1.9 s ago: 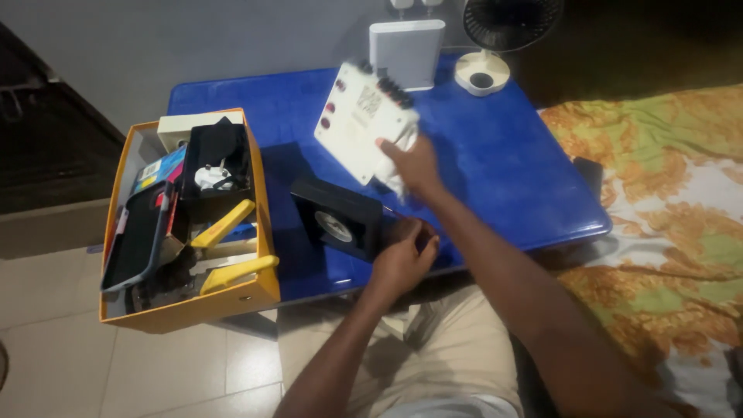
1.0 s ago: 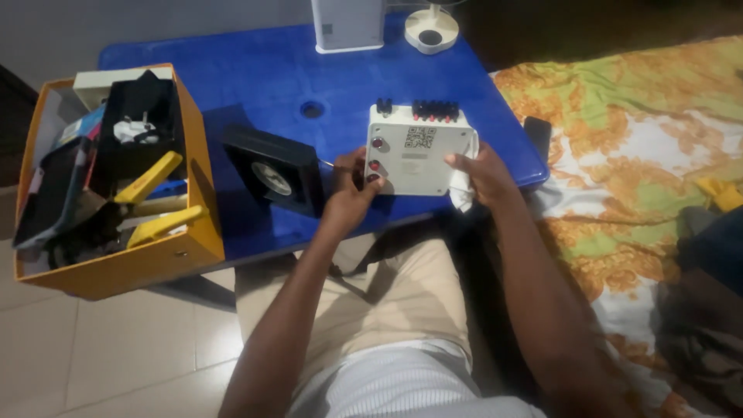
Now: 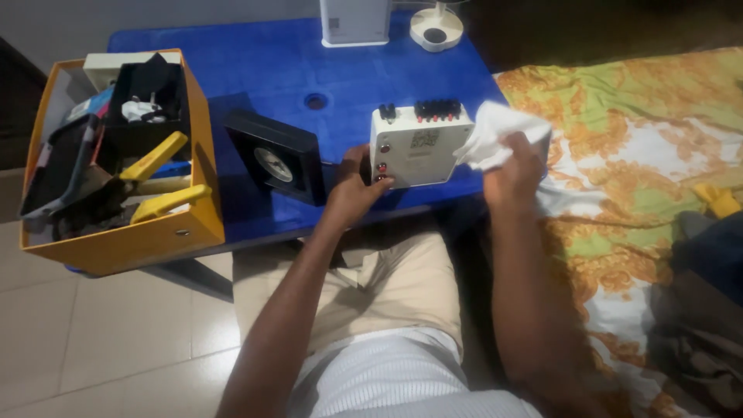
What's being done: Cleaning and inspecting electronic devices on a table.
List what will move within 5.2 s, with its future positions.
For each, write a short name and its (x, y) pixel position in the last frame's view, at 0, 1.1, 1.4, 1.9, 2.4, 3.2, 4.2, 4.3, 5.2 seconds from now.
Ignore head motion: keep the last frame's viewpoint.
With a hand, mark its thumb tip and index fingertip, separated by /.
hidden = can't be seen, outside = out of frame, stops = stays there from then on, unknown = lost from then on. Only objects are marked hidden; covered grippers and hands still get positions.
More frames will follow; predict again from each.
white electronic box with black terminals: (419, 146) (426, 141) (428, 141) (439, 136) (433, 132) (401, 146) (415, 146) (413, 148) (415, 140)
white cleaning wipe: (499, 134) (461, 146) (447, 151) stops
cotton swab: (330, 163) (330, 163) (330, 163) hidden hidden hidden (429, 137) (422, 138) (417, 142)
black square desk clock: (275, 158) (275, 158) (275, 158) (275, 158) (276, 140) (269, 145) stops
left hand: (389, 182)/(371, 146) (393, 177)/(371, 140) (395, 176)/(378, 138) (393, 175)/(389, 161) (391, 180)/(386, 163) (395, 177)/(376, 145) stops
right hand: (507, 137)/(527, 115) (475, 123)/(487, 104) (500, 114)/(509, 89) (345, 151)/(347, 147) (334, 152)/(331, 148) (394, 81)/(399, 61) (450, 144)/(443, 137) (447, 143)/(438, 136) (438, 149)/(434, 147)

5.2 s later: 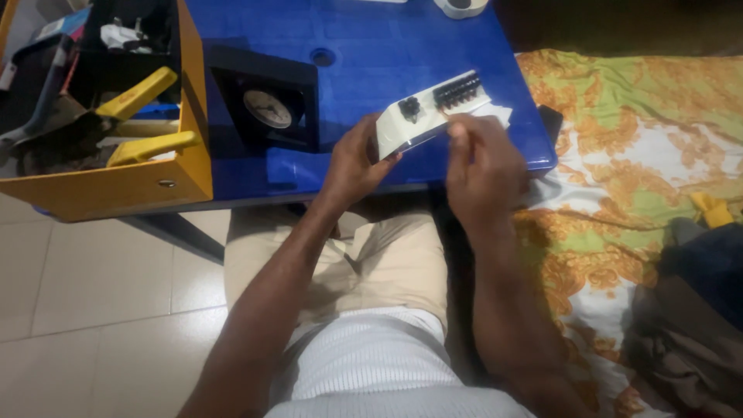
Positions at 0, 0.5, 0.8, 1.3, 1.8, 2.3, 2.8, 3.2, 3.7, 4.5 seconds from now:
white electronic box with black terminals: (428, 114) (428, 115) (421, 124) (404, 115) stops
cotton swab: (442, 113) (442, 111) (438, 117) (409, 100) (414, 132) (412, 112) (403, 138) (397, 140) (433, 128) (433, 125)
left hand: (400, 157)/(386, 116) (397, 155)/(388, 115) (387, 154)/(384, 116) (370, 146)/(364, 102) (367, 150)/(368, 105) stops
right hand: (460, 124)/(455, 121) (461, 125)/(455, 114) (467, 128)/(456, 119) (444, 101)/(435, 100) (444, 140)/(436, 135) (436, 131)/(430, 121) (434, 146)/(425, 142) (428, 148)/(418, 144) (457, 138)/(448, 136) (457, 133)/(450, 127)

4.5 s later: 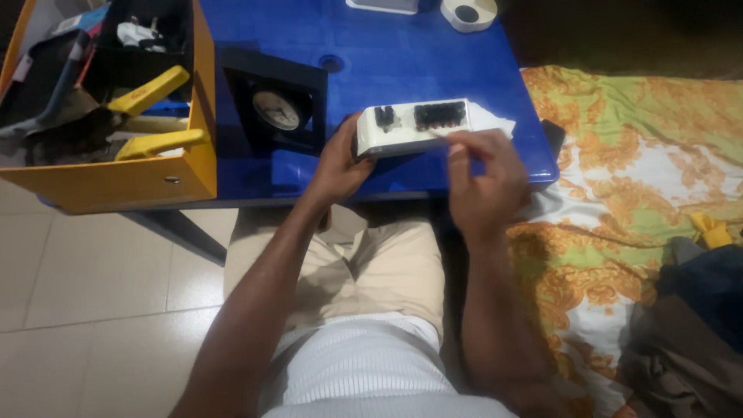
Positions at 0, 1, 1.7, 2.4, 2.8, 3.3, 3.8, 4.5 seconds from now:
cotton swab: (437, 135) (437, 133) (463, 130) (472, 133) (476, 130) (466, 133) (417, 140) (417, 144)
right hand: (460, 143)/(453, 138) (462, 145)/(455, 138) (485, 140)/(478, 135) (495, 140)/(489, 136) (499, 135)/(493, 133) (494, 139)/(486, 135) (440, 154)/(433, 147) (441, 154)/(432, 148)

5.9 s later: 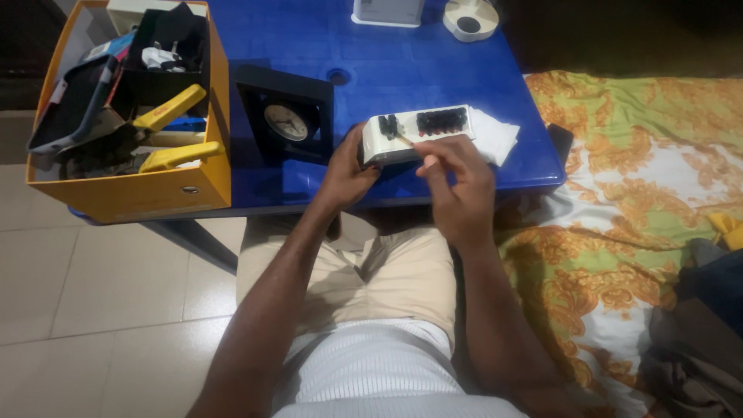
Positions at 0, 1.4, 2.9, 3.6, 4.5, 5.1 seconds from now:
white electronic box with black terminals: (416, 132) (417, 130) (418, 130) (419, 132) (415, 149) (408, 159)
cotton swab: (405, 139) (395, 145) (388, 143) (399, 142) (469, 123) (449, 138)
left hand: (378, 167)/(376, 121) (380, 166)/(379, 121) (377, 168)/(375, 121) (378, 168)/(377, 124) (392, 173)/(380, 138) (393, 177)/(382, 141)
right hand: (429, 156)/(417, 144) (408, 166)/(397, 154) (401, 174)/(392, 160) (405, 166)/(398, 146) (483, 132)/(484, 126) (466, 136)/(456, 140)

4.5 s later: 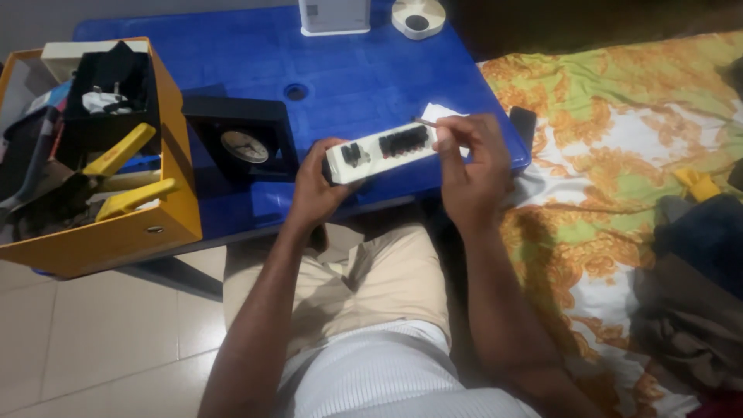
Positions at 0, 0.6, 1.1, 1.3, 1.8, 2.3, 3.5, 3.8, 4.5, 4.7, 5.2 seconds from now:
white electronic box with black terminals: (382, 152) (376, 163) (384, 160) (371, 165) (385, 156) (384, 152) (374, 158) stops
cotton swab: (425, 122) (409, 139) (430, 136) (378, 158) (442, 124) (443, 130) (376, 143) (375, 159) (375, 159) (375, 159) (358, 148)
right hand: (440, 129)/(440, 123) (424, 136)/(417, 140) (445, 129)/(436, 137) (400, 151)/(391, 157) (468, 115)/(462, 119) (467, 114)/(461, 122) (393, 149)/(386, 146) (392, 154)/(385, 155) (391, 153)/(384, 153) (392, 154)/(385, 156) (377, 164)/(368, 150)

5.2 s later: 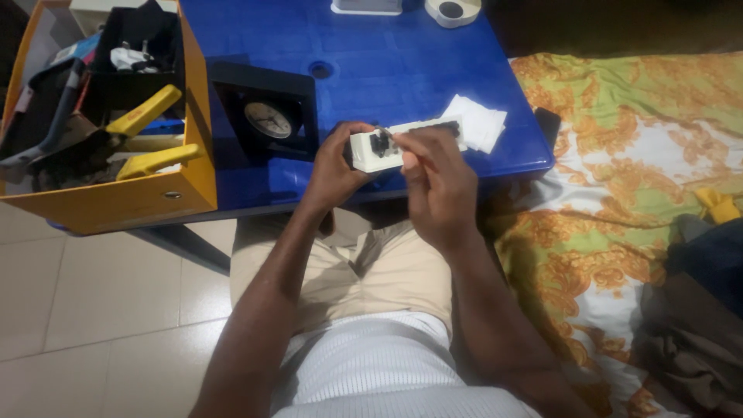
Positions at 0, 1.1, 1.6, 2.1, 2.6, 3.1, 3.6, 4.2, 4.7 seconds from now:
white electronic box with black terminals: (392, 145) (383, 147) (403, 137) (403, 135) (401, 127) (397, 117) (385, 114) stops
cotton swab: (387, 134) (386, 140) (364, 152) (362, 140) (370, 149) (378, 137) (385, 122) (420, 101) (439, 90)
left hand: (384, 167)/(372, 130) (379, 167)/(369, 130) (377, 166)/(368, 129) (377, 163)/(367, 126) (378, 157)/(361, 127) (382, 155)/(357, 130) stops
right hand: (405, 151)/(396, 136) (403, 145)/(395, 136) (381, 163)/(377, 154) (379, 163)/(373, 150) (386, 161)/(384, 154) (398, 151)/(394, 141) (395, 145)/(387, 126) (432, 127)/(427, 108) (450, 116)/(450, 94)

